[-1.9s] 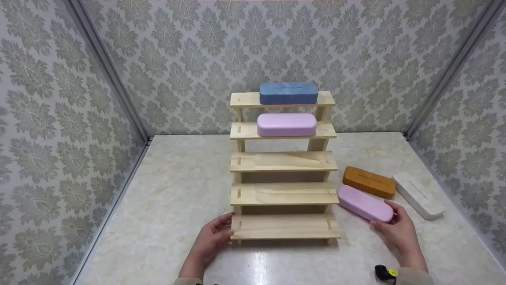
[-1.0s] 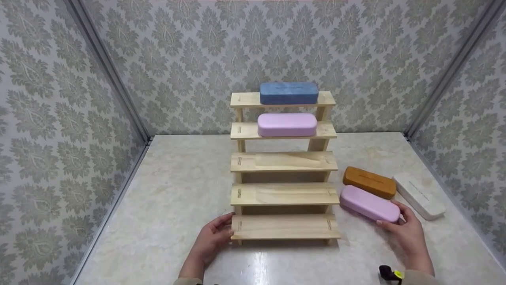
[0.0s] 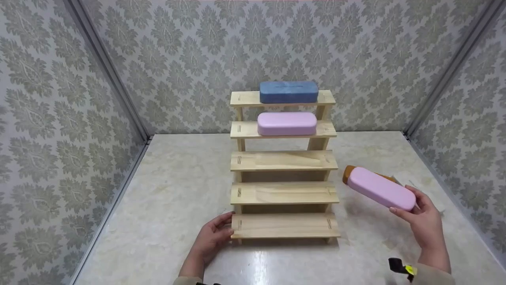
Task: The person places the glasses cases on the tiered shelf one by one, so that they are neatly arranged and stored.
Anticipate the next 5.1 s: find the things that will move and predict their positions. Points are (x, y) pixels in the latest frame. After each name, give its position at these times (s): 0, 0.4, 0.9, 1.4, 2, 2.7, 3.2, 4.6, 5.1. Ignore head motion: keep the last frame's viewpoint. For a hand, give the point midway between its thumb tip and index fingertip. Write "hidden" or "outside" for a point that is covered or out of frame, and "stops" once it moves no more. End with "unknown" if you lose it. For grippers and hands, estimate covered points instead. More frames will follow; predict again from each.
pink glasses case: (382, 188) (380, 181) (374, 172) (360, 164) (334, 157) (303, 155) (292, 155) stops
right hand: (393, 194) (391, 187) (384, 177) (371, 168) (345, 158) (315, 153) (303, 151) stops

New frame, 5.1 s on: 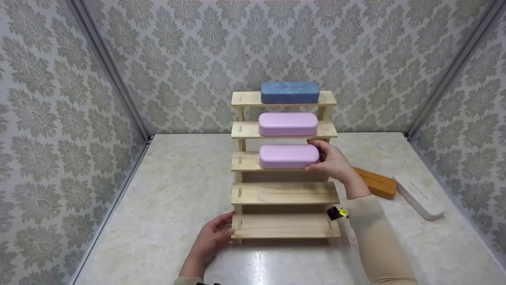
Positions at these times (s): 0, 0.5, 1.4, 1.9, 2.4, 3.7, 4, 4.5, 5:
right hand: (302, 153) (307, 152) (339, 156) (367, 165) (395, 175) (429, 190) (430, 193) (428, 196) (425, 201)

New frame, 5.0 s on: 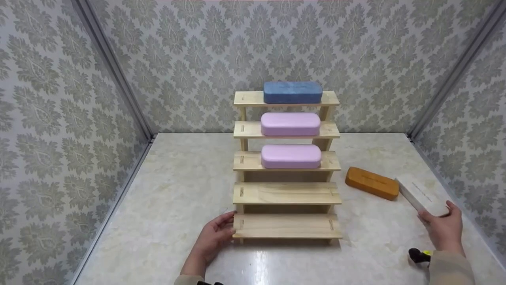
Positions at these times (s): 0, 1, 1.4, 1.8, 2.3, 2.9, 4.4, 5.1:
white glasses case: (422, 197) (424, 196) (426, 197) (430, 197) (433, 191) (429, 184) (404, 177) (371, 180)
right hand: (428, 202) (430, 203) (432, 202) (438, 202) (442, 199) (440, 194) (420, 186) (387, 184)

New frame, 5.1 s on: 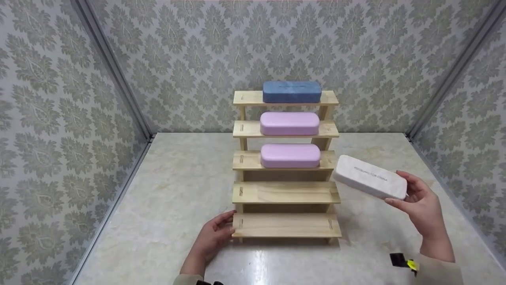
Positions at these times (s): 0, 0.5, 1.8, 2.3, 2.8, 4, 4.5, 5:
white glasses case: (370, 178) (342, 179) (294, 187) stops
right hand: (386, 184) (359, 182) (307, 185) (304, 185) (303, 185) (306, 186) (314, 187) (330, 187)

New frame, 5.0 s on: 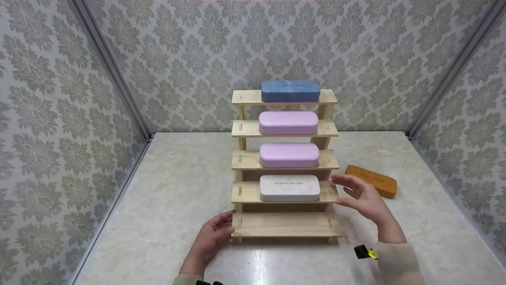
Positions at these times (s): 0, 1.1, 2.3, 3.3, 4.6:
right hand: (329, 187) (369, 176) (385, 174) (381, 181) (381, 181)

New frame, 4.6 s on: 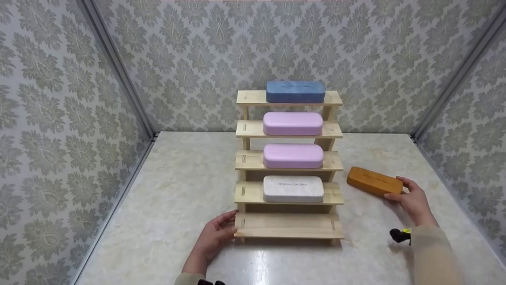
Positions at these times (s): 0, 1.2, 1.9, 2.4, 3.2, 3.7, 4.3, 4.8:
orange-brown glasses case: (375, 183) (386, 180) (392, 178) (387, 182) (348, 198) (325, 208) (305, 220) (297, 222)
right hand: (385, 183) (396, 184) (404, 183) (402, 188) (364, 199) (341, 207) (320, 217) (310, 220)

